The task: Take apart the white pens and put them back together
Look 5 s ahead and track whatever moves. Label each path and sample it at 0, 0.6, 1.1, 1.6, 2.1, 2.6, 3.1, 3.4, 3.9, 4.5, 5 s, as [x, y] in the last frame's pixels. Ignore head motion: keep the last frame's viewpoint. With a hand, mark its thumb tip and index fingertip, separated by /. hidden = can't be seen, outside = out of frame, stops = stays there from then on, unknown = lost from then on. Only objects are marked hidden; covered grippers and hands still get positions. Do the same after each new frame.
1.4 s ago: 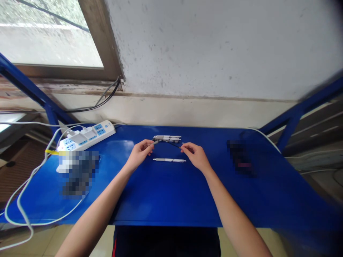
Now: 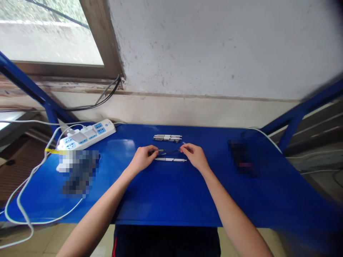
dark ink refill: [171, 152] [172, 151] [173, 149] [173, 149] [172, 149] [171, 149] [172, 149] [174, 143] stops
left hand: [158, 152]/[160, 152] [159, 151]/[160, 152] [158, 150]/[160, 150] [158, 149]/[160, 150] [158, 149]/[160, 150] [160, 150]/[161, 150] [159, 146]/[161, 146] [156, 143]/[159, 149] [157, 144]/[158, 149] [158, 145]/[159, 148] [159, 147]/[158, 147]
right hand: [182, 148]/[181, 150] [182, 147]/[181, 149] [182, 146]/[181, 148] [182, 146]/[181, 147] [182, 146]/[181, 147] [180, 147]/[179, 148] [182, 146]/[181, 147] [187, 143]/[186, 144] stops

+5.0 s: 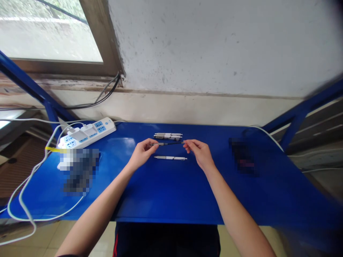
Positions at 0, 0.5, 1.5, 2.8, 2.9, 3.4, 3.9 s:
gray pen body with grip: [161, 144] [161, 144] [155, 141] [162, 145] stops
translucent pen barrel: [185, 142] [186, 142] [177, 144] [174, 144] stops
dark ink refill: [174, 143] [170, 145] [166, 141] hidden hidden hidden hidden
left hand: [159, 145]/[158, 145] [159, 145]/[159, 145] [154, 140]/[155, 139] [159, 144]/[159, 150] [160, 146]/[160, 145] [158, 144]/[159, 148] [160, 147]/[160, 147]

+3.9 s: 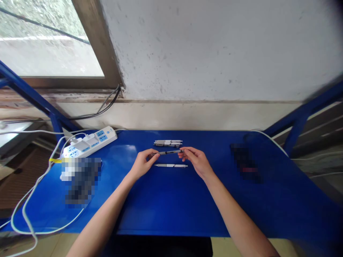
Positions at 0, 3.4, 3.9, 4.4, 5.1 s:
gray pen body with grip: [163, 153] [165, 162] stops
translucent pen barrel: [175, 151] [179, 162] stops

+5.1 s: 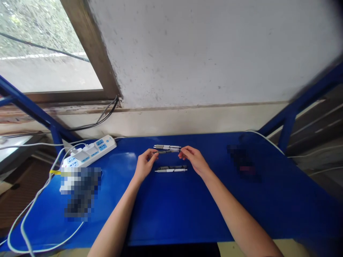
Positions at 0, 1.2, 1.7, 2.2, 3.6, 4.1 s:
gray pen body with grip: [162, 152] [160, 154] [159, 153] [161, 152] [151, 151] [155, 149]
translucent pen barrel: [174, 151] [172, 152] [173, 150] [174, 152] [183, 149] [181, 144]
left hand: [158, 153]/[158, 153] [157, 151]/[158, 159] [156, 151]/[155, 159] [159, 154]/[158, 153] [150, 149]/[150, 149] [156, 152]/[153, 153]
right hand: [181, 149]/[180, 152] [180, 149]/[179, 150] [182, 148]/[180, 149] [180, 150]/[179, 151] [189, 147]/[187, 148] [186, 150]/[182, 147]

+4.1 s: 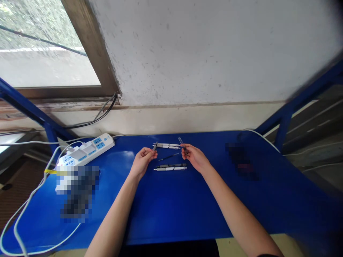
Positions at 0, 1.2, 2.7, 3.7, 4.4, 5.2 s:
dark ink refill: [169, 157] [169, 157] [169, 157] [169, 157] [166, 157] [168, 150]
right hand: [185, 148]/[181, 146] [188, 149]/[186, 149] [191, 149]/[188, 147] [182, 152]/[177, 149] [177, 156]/[175, 157] [179, 151]/[178, 154]

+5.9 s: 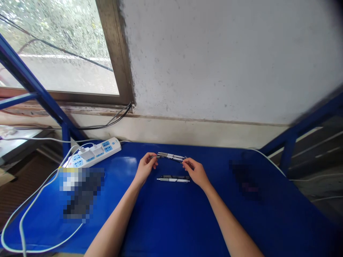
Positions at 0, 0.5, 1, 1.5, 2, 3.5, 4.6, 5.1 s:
gray pen body with grip: [159, 156] [158, 156] [161, 160] [162, 158] [161, 158] [162, 159] stops
translucent pen barrel: [185, 158] [186, 158] [186, 158] [187, 156] [188, 160] [175, 159] stops
right hand: [183, 163]/[183, 166] [183, 163]/[183, 165] [184, 162]/[183, 163] [189, 158]/[187, 157] [193, 163]/[193, 164] [182, 159]/[180, 159] stops

